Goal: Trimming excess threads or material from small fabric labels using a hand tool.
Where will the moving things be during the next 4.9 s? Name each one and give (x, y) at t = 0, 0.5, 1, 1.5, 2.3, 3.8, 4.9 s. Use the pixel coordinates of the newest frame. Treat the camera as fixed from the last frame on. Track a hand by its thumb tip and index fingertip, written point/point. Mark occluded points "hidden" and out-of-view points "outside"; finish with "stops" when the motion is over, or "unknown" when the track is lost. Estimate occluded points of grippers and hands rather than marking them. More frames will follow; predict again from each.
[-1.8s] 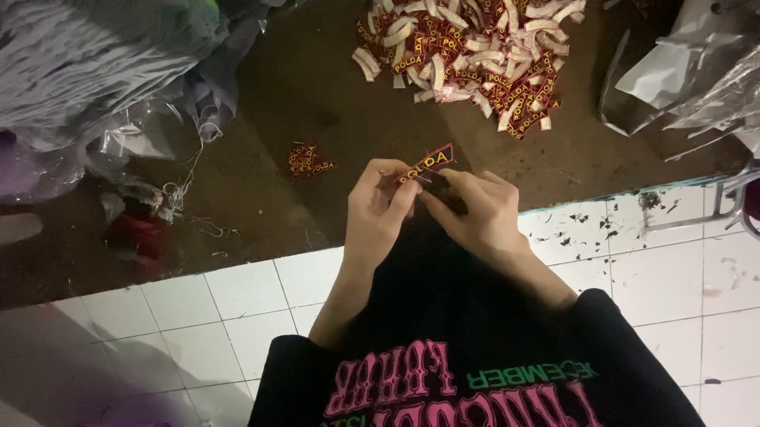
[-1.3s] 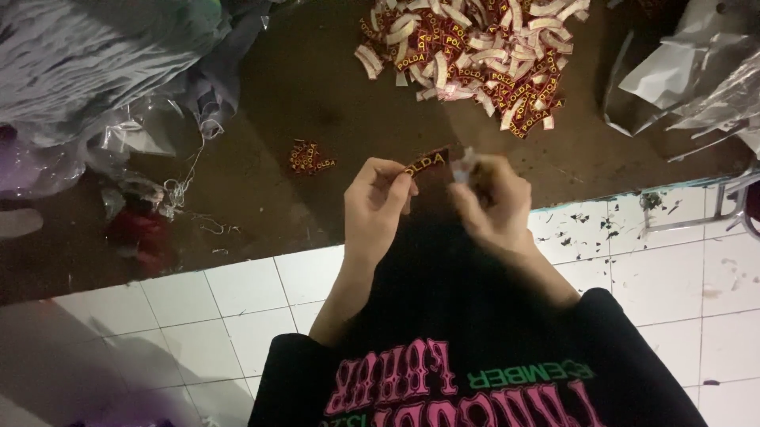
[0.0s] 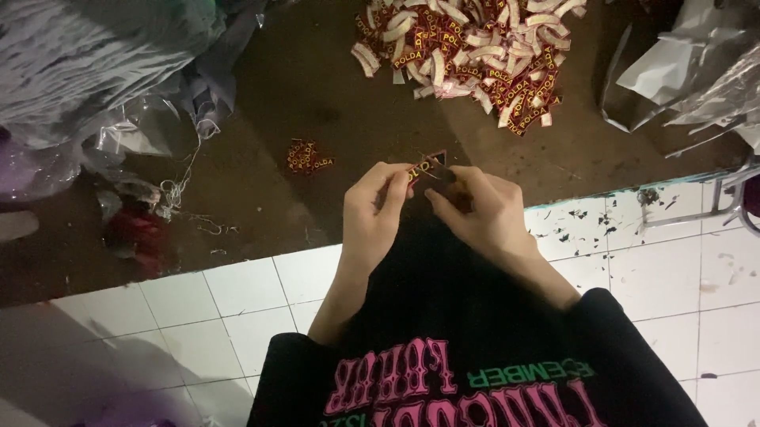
maroon POLDA fabric label: (424, 166) (432, 175) (431, 183) (430, 181) (424, 166) (419, 165) (419, 187)
small metal thread snips: (444, 178) (477, 171) (450, 197) (439, 182) (447, 179) (436, 181) (466, 175)
left hand: (405, 173)/(419, 174) (414, 180)/(429, 181) (422, 186)/(434, 184) (426, 183)/(436, 180) (410, 179)/(418, 174) (405, 179)/(415, 178) (430, 190)/(428, 177)
right hand: (432, 198)/(445, 176) (486, 164)/(446, 179) (440, 178)/(438, 169) (438, 181)/(443, 174) (435, 193)/(456, 170) (432, 191)/(436, 180) (437, 181)/(437, 182)

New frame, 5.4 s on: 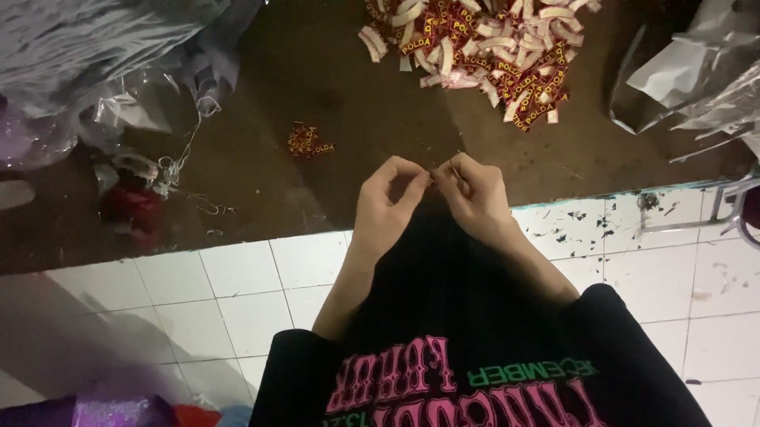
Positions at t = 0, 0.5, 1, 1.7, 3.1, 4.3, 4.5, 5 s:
maroon POLDA fabric label: (430, 178) (433, 174) (417, 160) (415, 158) (414, 161) (419, 171) (352, 149) hidden
small metal thread snips: (460, 179) (473, 163) (447, 167) (434, 174) (464, 168) (474, 157) (458, 157) (469, 83)
left hand: (427, 176)/(431, 178) (431, 178)/(435, 171) (410, 159)/(415, 159) (410, 164)/(413, 166) (403, 167)/(410, 163) (411, 176)/(411, 176) (345, 156)/(345, 153) (359, 162)/(346, 152)
right hand: (441, 175)/(444, 184) (454, 161)/(463, 179) (439, 188)/(453, 164) (430, 188)/(436, 173) (449, 180)/(463, 156) (444, 163)/(447, 152) (445, 171)/(453, 148) (454, 83)/(469, 83)

